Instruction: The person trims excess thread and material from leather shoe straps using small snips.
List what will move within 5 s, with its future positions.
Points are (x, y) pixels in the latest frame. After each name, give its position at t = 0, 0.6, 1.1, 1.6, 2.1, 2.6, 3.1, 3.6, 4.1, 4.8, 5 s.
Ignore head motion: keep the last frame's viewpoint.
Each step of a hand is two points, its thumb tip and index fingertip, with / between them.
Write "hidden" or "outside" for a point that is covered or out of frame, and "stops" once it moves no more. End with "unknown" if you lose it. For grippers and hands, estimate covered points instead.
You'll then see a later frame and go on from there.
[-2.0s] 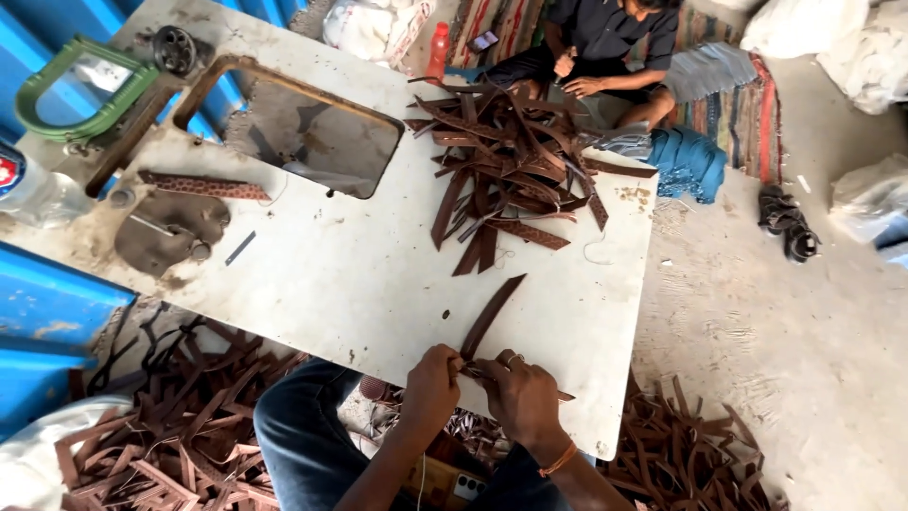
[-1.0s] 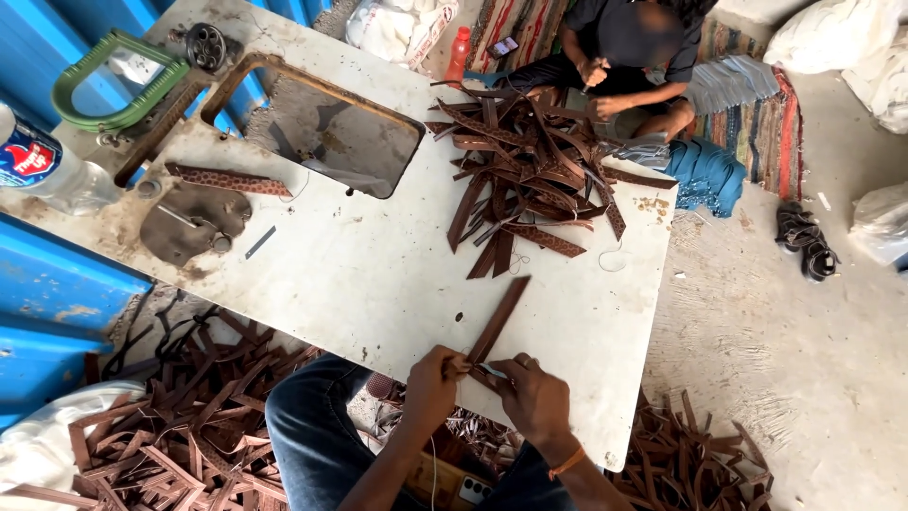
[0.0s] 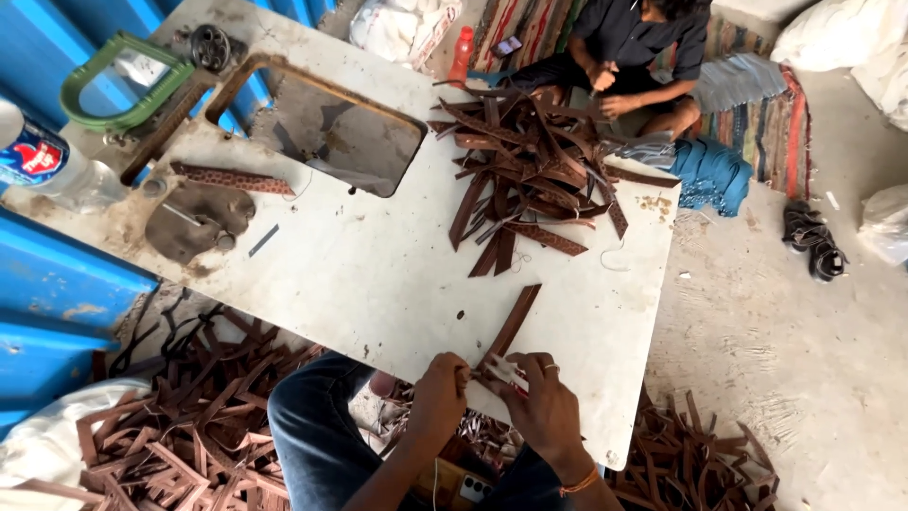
small thread snips: (508, 373) (498, 379) (502, 401) (496, 394) (489, 384) (485, 381) (490, 377) (524, 393) (520, 383) (514, 370) (512, 395)
brown V-shaped leather strap: (498, 349) (493, 350) (502, 374) (499, 362) (490, 350) (495, 359) (493, 352) (533, 362) hidden hidden hidden
brown V-shaped leather strap: (498, 251) (498, 251) (498, 251) (498, 251) (498, 251) (498, 251) (498, 251) (498, 251) (498, 251) (480, 341) (473, 353)
left hand: (461, 387)/(459, 373) (463, 383)/(456, 370) (450, 391)/(453, 392) (447, 388)/(450, 381) (446, 373)/(446, 367) (448, 365)/(449, 368) (449, 361)/(449, 365) (381, 376)/(388, 378) unknown
right hand: (500, 388)/(509, 357) (502, 382)/(506, 373) (494, 400)/(497, 395) (501, 397)/(502, 377) (486, 389)/(494, 371) (484, 388)/(485, 380) (488, 380)/(494, 376) (518, 401)/(520, 390) (425, 387)/(422, 363) (494, 382)/(495, 376) (491, 397)/(491, 392)

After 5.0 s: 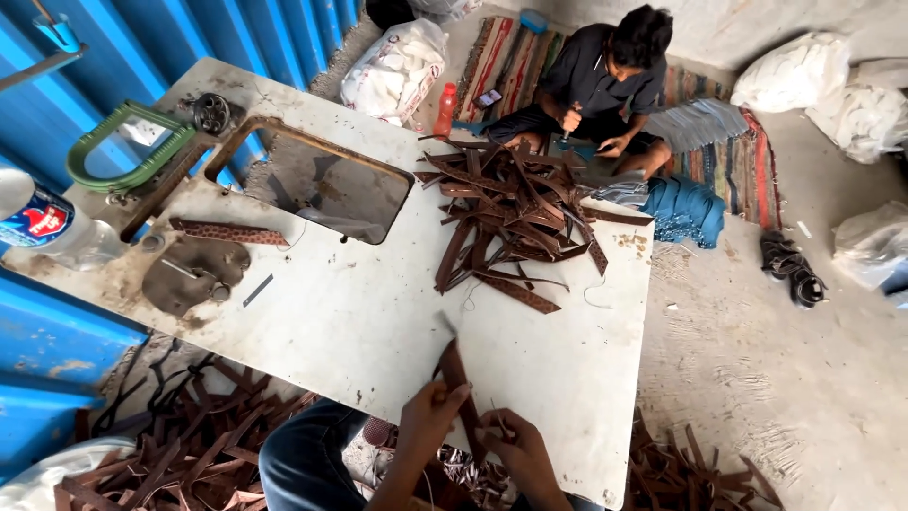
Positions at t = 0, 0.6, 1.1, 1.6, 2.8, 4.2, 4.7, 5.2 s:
small thread snips: (502, 427) (548, 405) (555, 412) (551, 420) (506, 427) (528, 415) (498, 401) (505, 400)
brown V-shaped leather strap: (458, 386) (486, 412) (474, 401) (473, 399) (480, 386) (497, 372) stops
left hand: (459, 390)/(453, 393) (479, 446)/(479, 414) (480, 429)/(482, 403) (479, 430)/(480, 402) (452, 380)/(469, 392) (476, 390)/(470, 390) (476, 390)/(467, 389) (464, 382)/(459, 389)
right hand: (481, 430)/(481, 425) (525, 400)/(512, 391) (531, 406)/(520, 401) (520, 427)/(511, 422) (506, 432)/(509, 416) (514, 420)/(525, 416) (499, 406)/(503, 386) (497, 404)/(499, 393)

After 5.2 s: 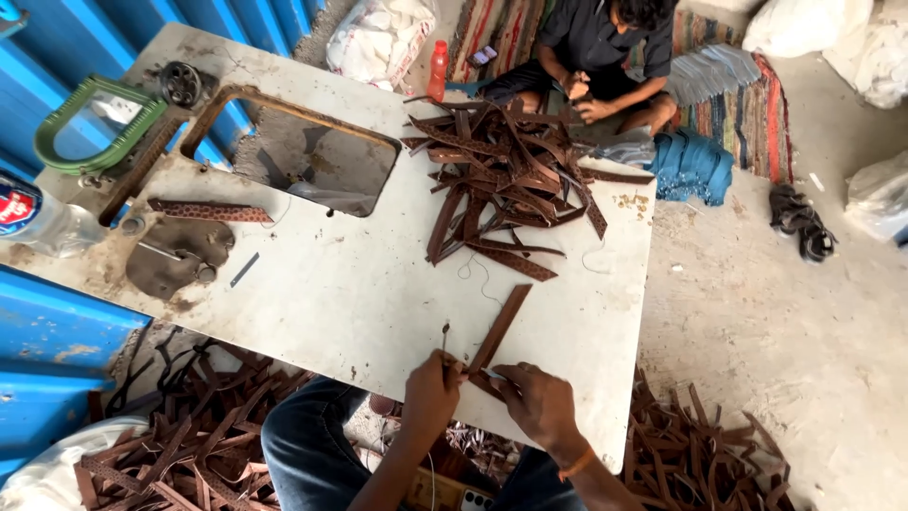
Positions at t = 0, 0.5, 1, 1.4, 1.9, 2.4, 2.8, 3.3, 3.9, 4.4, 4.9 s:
small thread snips: (499, 378) (523, 407) (492, 295) (506, 269) (541, 338) (508, 364) (508, 365) (483, 381) (475, 373) (471, 372) (465, 371)
brown V-shaped leather strap: (487, 351) (517, 360) hidden hidden hidden hidden hidden hidden hidden hidden hidden
brown V-shaped leather strap: (515, 263) (515, 263) (515, 263) (478, 262) (484, 327) (458, 343) (464, 343) (469, 347) (467, 349) (462, 344) (458, 344)
left hand: (458, 361)/(454, 367) (369, 422)/(377, 423) (474, 462)/(477, 463) (453, 442)/(458, 441) (435, 394)/(422, 372) (466, 390)/(461, 404) (462, 372)/(454, 361) (456, 362)/(454, 365) (460, 366)/(457, 368) (453, 361)/(451, 365) (449, 363)/(448, 365)
right hand: (491, 382)/(494, 371) (511, 401)/(514, 391) (479, 290)/(481, 272) (505, 275)/(509, 257) (532, 329)/(529, 337) (499, 367)/(501, 346) (497, 367)/(505, 356) (482, 382)/(488, 368) (480, 381)/(482, 367) (476, 379)/(480, 369) (470, 378)/(471, 366)

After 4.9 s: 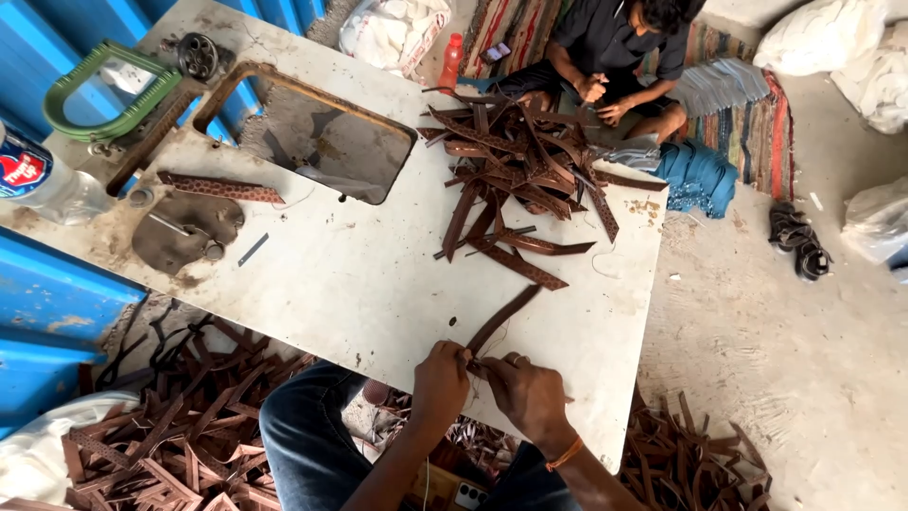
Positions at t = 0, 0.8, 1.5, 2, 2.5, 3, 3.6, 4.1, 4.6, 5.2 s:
small thread snips: (481, 366) (491, 371) (484, 368) (486, 371) (494, 395) (492, 400) (468, 385) (498, 400) (519, 339) (541, 275)
brown V-shaped leather strap: (481, 338) (479, 342) (483, 345) (481, 346) (506, 367) (475, 361) (470, 355) (498, 356) hidden hidden
brown V-shaped leather strap: (545, 247) (545, 247) (545, 247) (545, 247) (545, 247) (545, 247) (545, 247) (545, 247) (545, 247) (528, 267)
left hand: (463, 358)/(462, 360) (455, 359)/(458, 361) (457, 356)/(460, 361) (456, 353)/(459, 360) (458, 369)/(465, 377) (442, 369)/(442, 375) (438, 376)/(439, 385) (420, 392)/(428, 395) unknown
right hand: (486, 374)/(486, 361) (495, 372)/(496, 365) (482, 374)/(486, 366) (481, 376)/(488, 366) (486, 398)/(496, 395) (485, 401)/(498, 371) (465, 393)/(469, 378) (487, 410)/(506, 377) (443, 371)/(445, 339) (535, 280)/(546, 263)

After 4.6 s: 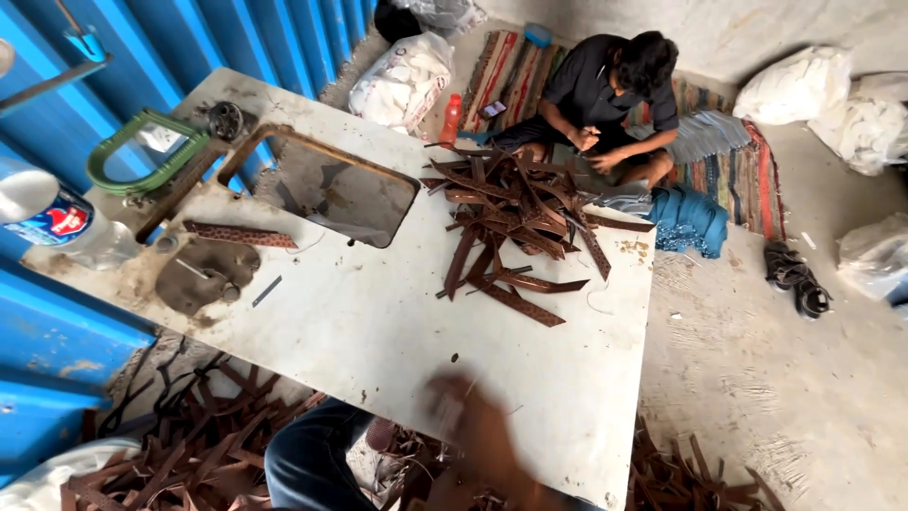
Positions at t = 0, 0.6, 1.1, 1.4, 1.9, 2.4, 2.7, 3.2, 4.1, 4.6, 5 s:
small thread snips: (515, 367) (534, 305) (539, 392) (523, 426) (518, 405) (511, 414) (504, 409) (498, 408) (486, 407) (487, 406) (502, 421)
brown V-shaped leather strap: (541, 284) (521, 296) (481, 389) (470, 393) (470, 389) (483, 384) (485, 380) (486, 379) (481, 382) (482, 381) (485, 389)
right hand: (440, 399)/(442, 368) (528, 309)/(538, 293) (526, 385)/(530, 376) (515, 425)/(519, 410) (524, 415)/(523, 396) (485, 416)/(483, 410) (504, 412)/(505, 394) (501, 416)/(496, 400) (495, 414)/(493, 404) (490, 411)/(489, 402) (491, 433)/(503, 405)

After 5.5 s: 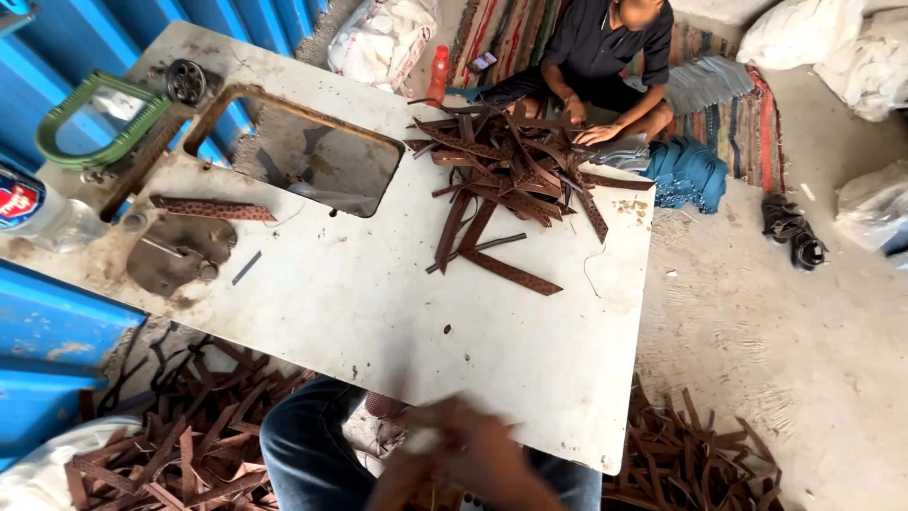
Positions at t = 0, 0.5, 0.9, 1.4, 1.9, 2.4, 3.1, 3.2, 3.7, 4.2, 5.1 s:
small thread snips: (496, 359) (497, 319) (524, 370) (536, 364) (555, 359) (496, 385) (489, 378) (485, 378) (482, 378) (483, 376) (468, 371)
brown V-shaped leather strap: (491, 265) (469, 289) (488, 343) (456, 354) (485, 348) (479, 346) (478, 348) (479, 347) (479, 346) (476, 348) (471, 346)
left hand: (434, 468)/(434, 469) (455, 445)/(457, 442) (481, 365)/(466, 341) (430, 395)/(438, 392) (467, 376)/(470, 357) (474, 379)/(466, 365) (462, 365)/(464, 367) (463, 364)/(464, 368) (462, 369)/(459, 365) (461, 370)/(461, 370) (448, 363)/(444, 362)
right hand: (436, 453)/(418, 415) (506, 331)/(509, 314) (529, 380)/(525, 365) (528, 358)/(530, 359) (537, 362)/(542, 351) (487, 382)/(484, 381) (488, 386)/(490, 361) (489, 386)/(486, 366) (482, 382)/(480, 370) (483, 381)/(481, 365) (477, 381)/(474, 366)

